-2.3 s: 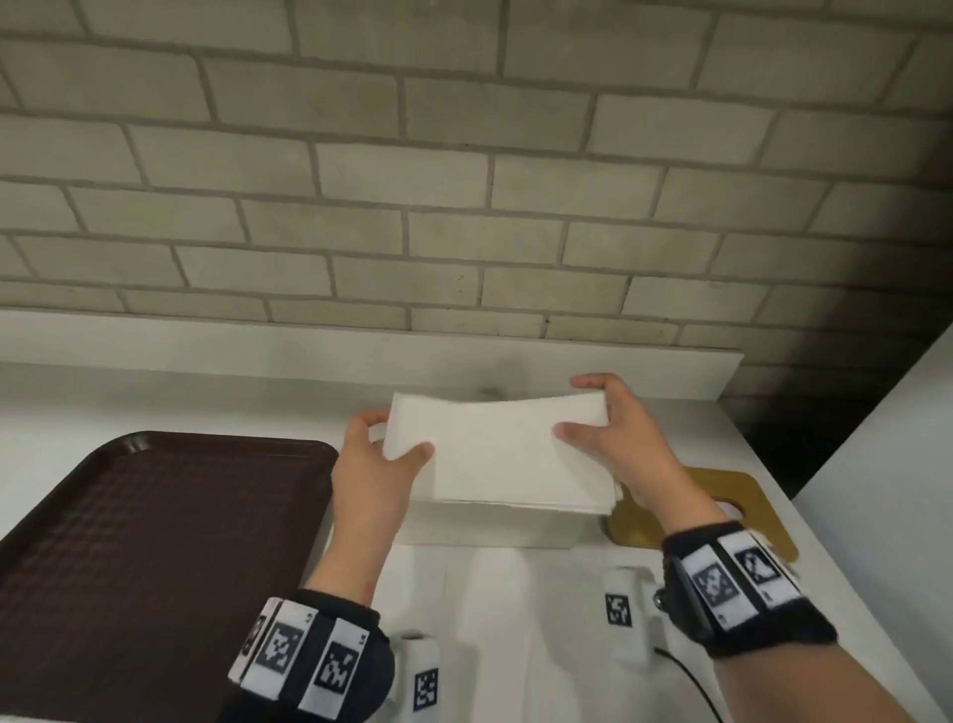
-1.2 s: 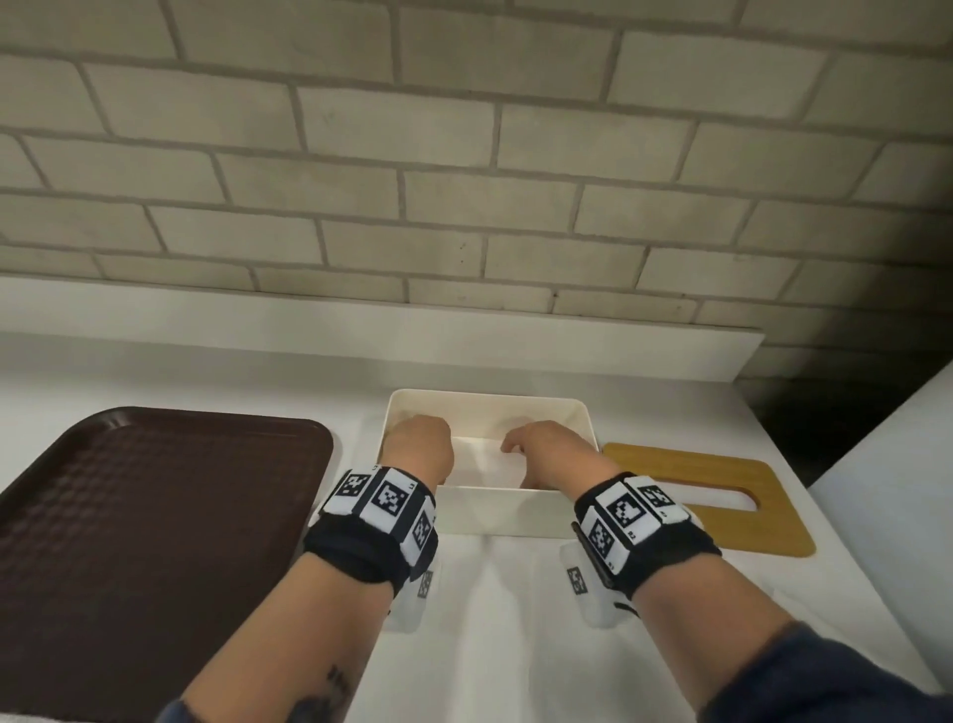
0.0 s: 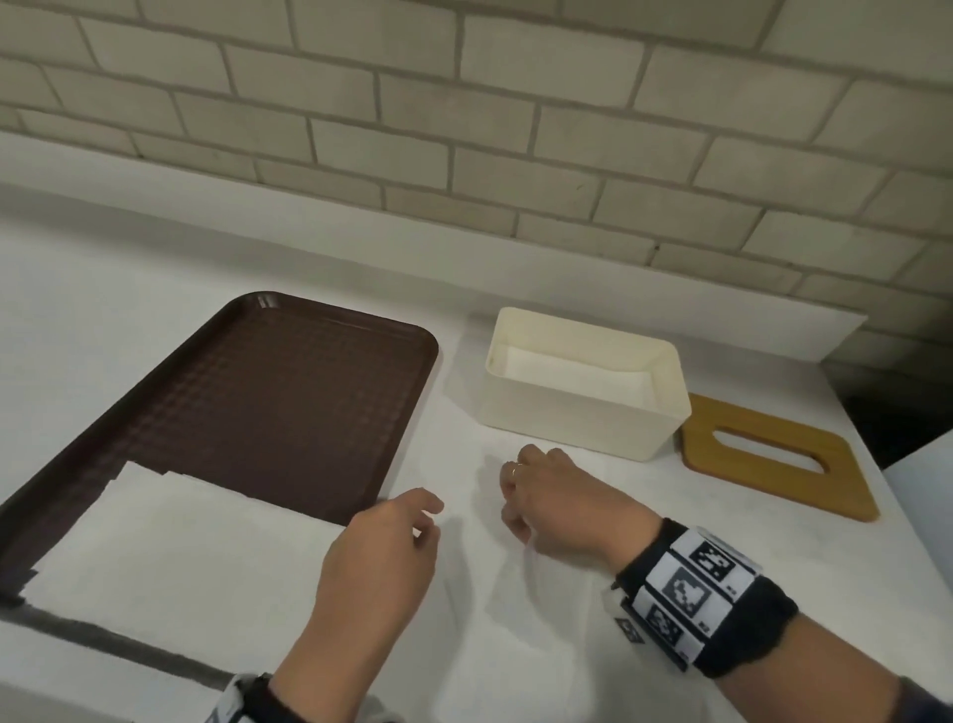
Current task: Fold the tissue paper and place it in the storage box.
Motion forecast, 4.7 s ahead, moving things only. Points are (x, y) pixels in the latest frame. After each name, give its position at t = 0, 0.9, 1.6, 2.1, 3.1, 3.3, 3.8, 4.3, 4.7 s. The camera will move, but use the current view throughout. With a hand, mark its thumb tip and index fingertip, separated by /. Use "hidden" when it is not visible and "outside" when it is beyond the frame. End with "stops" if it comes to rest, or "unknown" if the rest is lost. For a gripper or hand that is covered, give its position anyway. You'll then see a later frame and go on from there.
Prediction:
stack of folded white tissues: (499, 581) (459, 481) (436, 475) (510, 505) (382, 455) (366, 463) (372, 476) (524, 525) (404, 493)
left hand: (424, 509)/(442, 490) (439, 444)/(463, 443) (424, 452)/(442, 442) (464, 433)/(515, 440) (363, 428)/(396, 410) (345, 432)/(373, 407) (349, 438)/(371, 411) (449, 413)/(520, 411) (369, 430)/(410, 431)
right hand: (537, 517)/(521, 538) (529, 487)/(503, 464) (588, 470)/(573, 476) (544, 487)/(562, 506) (531, 501)/(563, 481) (514, 525)/(545, 483) (540, 492)/(574, 501) (539, 429)/(555, 438) (558, 450)/(571, 458)

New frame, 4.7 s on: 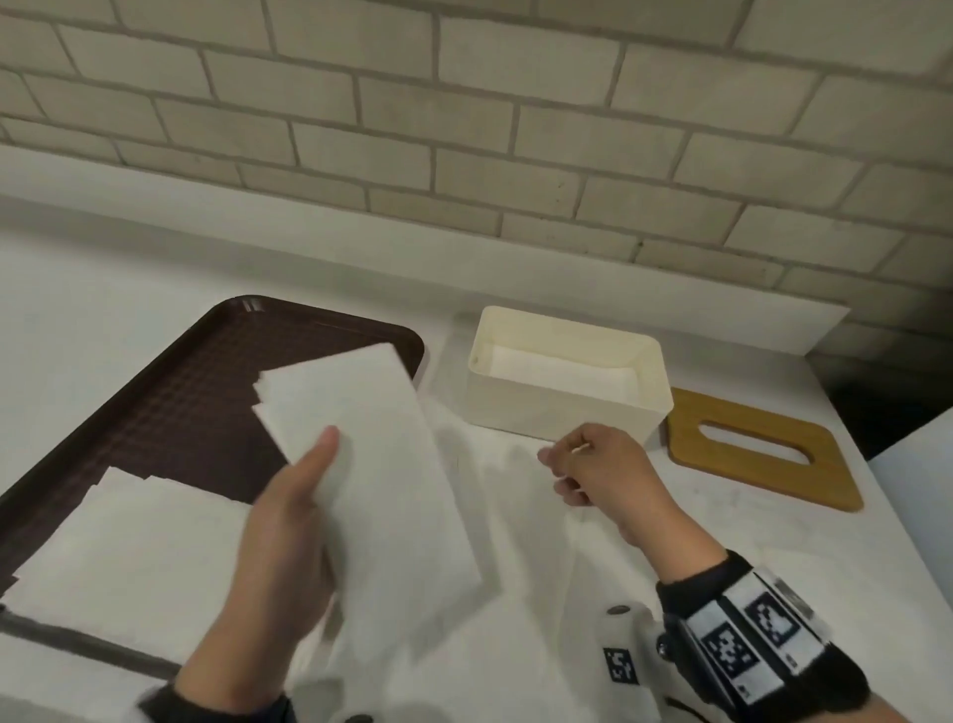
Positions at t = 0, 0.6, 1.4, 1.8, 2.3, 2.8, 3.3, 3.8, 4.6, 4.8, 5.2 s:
stack of folded white tissues: (380, 492) (353, 484) (365, 492) (413, 464) (607, 475) (665, 413) (712, 417) (701, 408) (577, 359) (574, 361) (570, 367)
left hand: (344, 430)/(386, 430) (332, 441)/(379, 446) (343, 447)/(392, 456) (394, 412)/(420, 402) (534, 367)/(585, 389) (626, 374)/(632, 355) (661, 412)/(645, 371) (658, 407)/(646, 382) (497, 350)/(505, 314) (493, 348)/(500, 323) (519, 358)/(535, 338)
right hand: (539, 447)/(553, 454) (503, 512)/(526, 460) (517, 502)/(511, 499) (578, 426)/(576, 416) (570, 362)/(579, 349) (663, 393)/(655, 370) (680, 423)/(683, 398) (666, 416)/(678, 383) (627, 354)/(611, 317) (621, 358)/(605, 318) (585, 368)/(566, 327)

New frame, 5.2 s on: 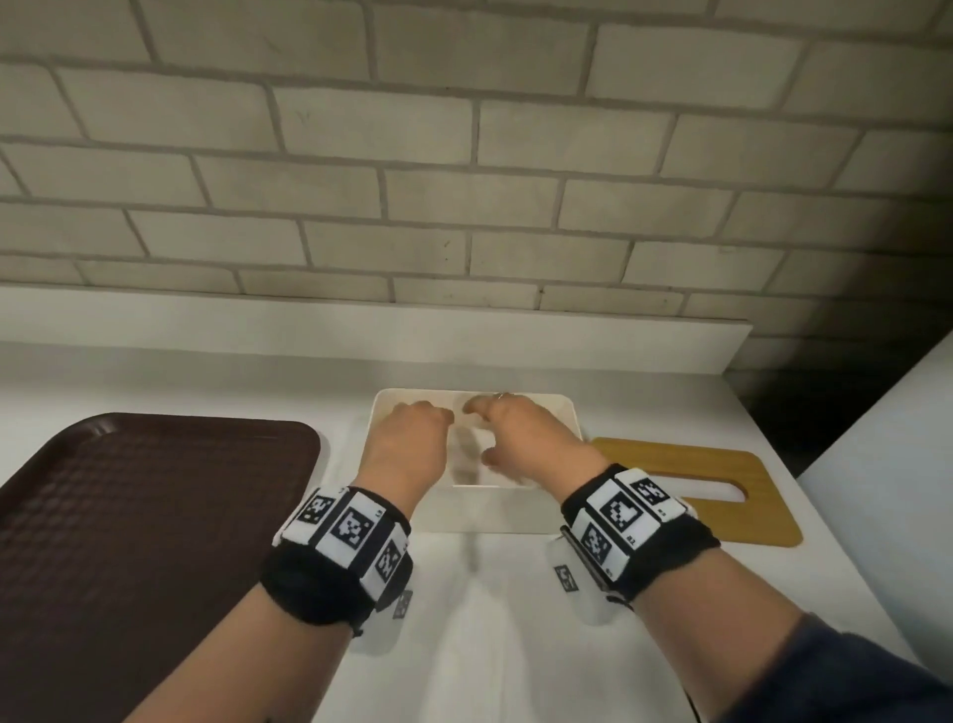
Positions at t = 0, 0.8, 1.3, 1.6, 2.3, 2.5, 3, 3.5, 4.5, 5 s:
stack of folded white tissues: (469, 462) (428, 517) stops
stack of folded white tissues: hidden hidden outside outside (287, 713) outside (140, 696) (208, 617) (464, 589) (583, 633)
left hand: (424, 443)/(442, 414) (257, 618)/(275, 608) (228, 671)/(233, 630) (238, 656)/(242, 605) (265, 676)/(287, 638) (111, 690)/(123, 643) (94, 658)/(137, 627) (185, 568)/(227, 537) (408, 506)/(441, 482) (561, 550)/(573, 499)
right hand: (497, 445)/(471, 400) (379, 660)/(404, 591) (385, 656)/(379, 616) (341, 709)/(363, 644) (320, 561)/(325, 586) (398, 659)/(396, 592) (399, 627)/(401, 606) (451, 572)/(450, 564) (855, 629)/(780, 508) (581, 503)/(598, 441)

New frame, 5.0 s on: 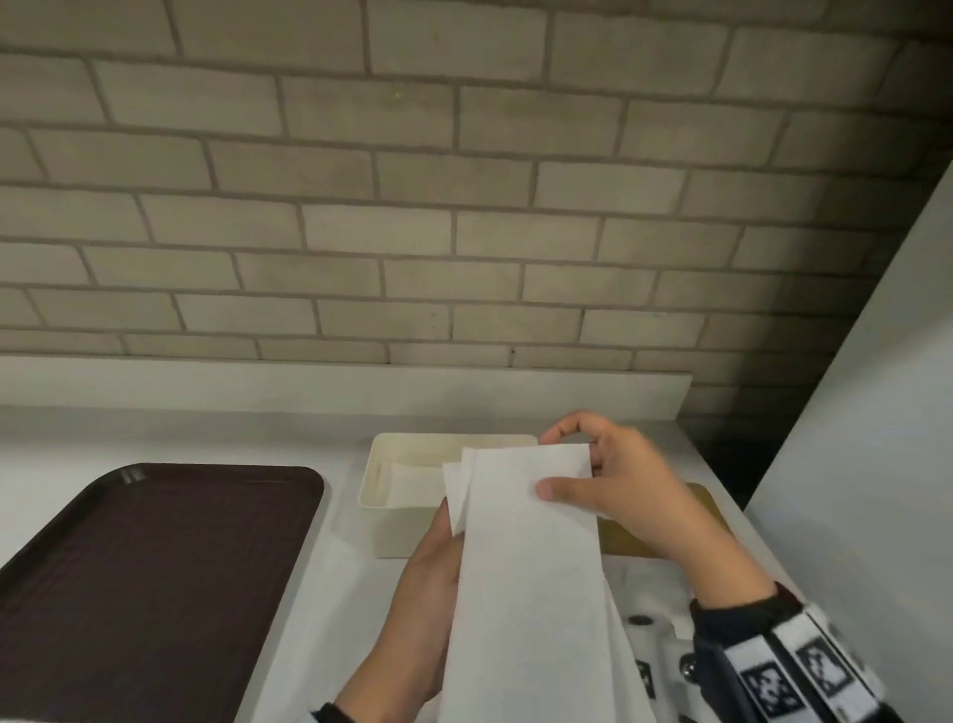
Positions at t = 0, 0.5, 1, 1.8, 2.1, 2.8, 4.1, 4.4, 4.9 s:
stack of folded white tissues: (529, 581) (544, 553) (594, 501) (584, 481) (573, 496) (557, 505) (446, 478) (450, 481) (450, 491)
left hand: (514, 527)/(522, 490) (552, 523)/(532, 473) (568, 502)/(515, 443) (545, 460)/(546, 443) (550, 509)/(542, 483) (532, 504)/(526, 487) (437, 485)/(440, 477) (402, 496)/(414, 481) (406, 556)/(417, 523)
right hand: (526, 490)/(537, 445) (595, 481)/(573, 473) (618, 490)/(618, 464) (596, 487)/(600, 464) (590, 502)/(585, 494) (553, 522)/(561, 494) (445, 492)/(447, 487) (487, 504)/(473, 476) (528, 630)/(490, 617)

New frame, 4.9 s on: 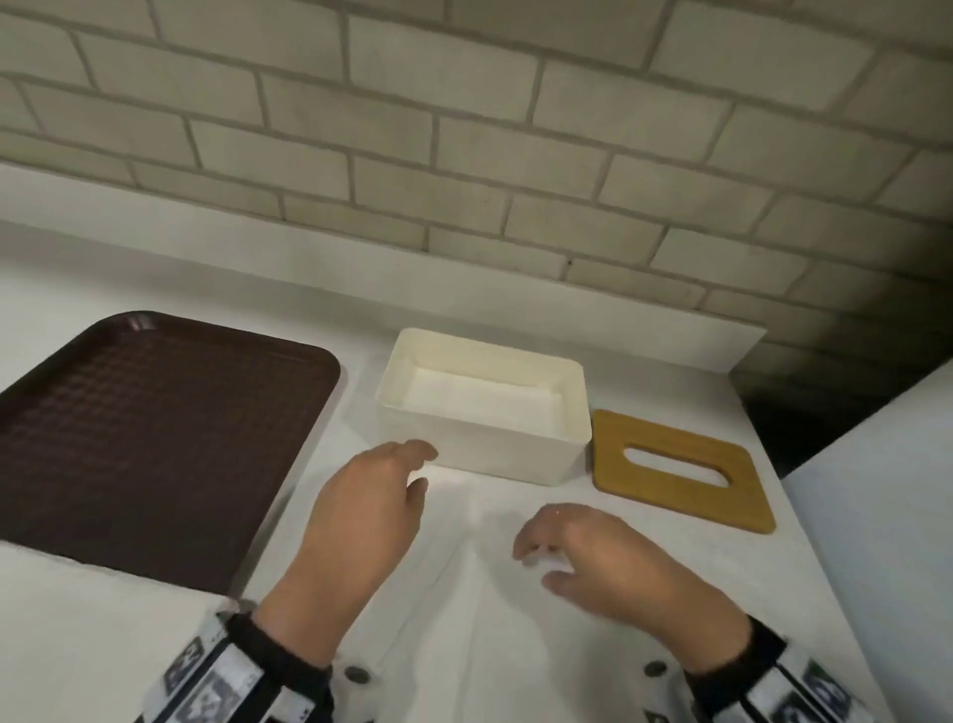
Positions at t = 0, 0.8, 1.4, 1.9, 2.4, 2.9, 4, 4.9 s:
stack of folded white tissues: (521, 626) (542, 530) (386, 514) (382, 507) (411, 523) (548, 556) (544, 522) (582, 551)
left hand: (423, 467)/(438, 434) (446, 479)/(460, 474) (377, 475)/(397, 460) (370, 464)/(390, 461) (404, 459)/(415, 460) (486, 466)/(488, 463) (540, 468)/(557, 451) (554, 499)/(588, 523)
right hand: (541, 566)/(502, 544) (569, 505)/(563, 482) (515, 609)/(479, 573) (533, 632)/(520, 627) (622, 509)/(617, 492) (645, 489)/(624, 471) (592, 468)/(575, 486) (635, 408)/(637, 398)

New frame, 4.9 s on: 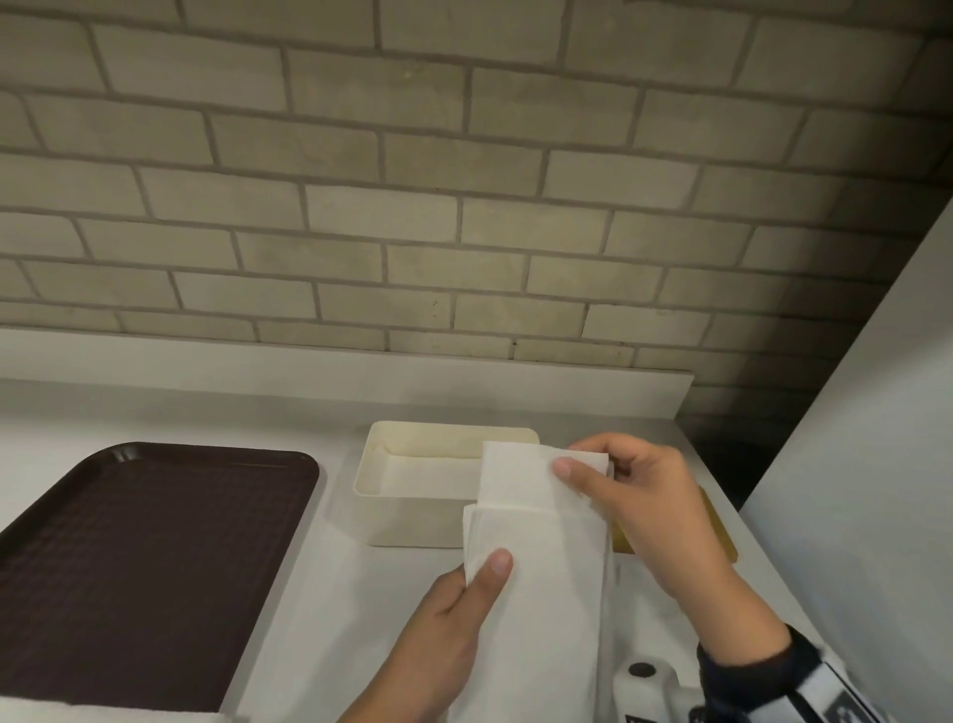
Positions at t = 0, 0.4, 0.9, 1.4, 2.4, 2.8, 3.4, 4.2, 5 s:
stack of folded white tissues: (536, 589) (539, 592) (495, 553) (543, 554) (531, 540) (537, 532) (528, 538) (500, 530) (462, 454)
left hand: (505, 546)/(541, 565) (500, 547)/(531, 565) (468, 481)/(491, 496) (552, 501)/(565, 481) (506, 511)/(506, 487) (520, 499)/(513, 477) (512, 524)/(512, 502) (464, 478)/(476, 463) (411, 421)/(405, 408)
right hand: (556, 459)/(557, 451) (620, 418)/(617, 415) (774, 370)/(770, 341) (539, 433)/(543, 426) (561, 503)/(556, 484) (578, 495)/(570, 475) (540, 519)/(539, 496) (565, 517)/(539, 512) (524, 474)/(520, 439)

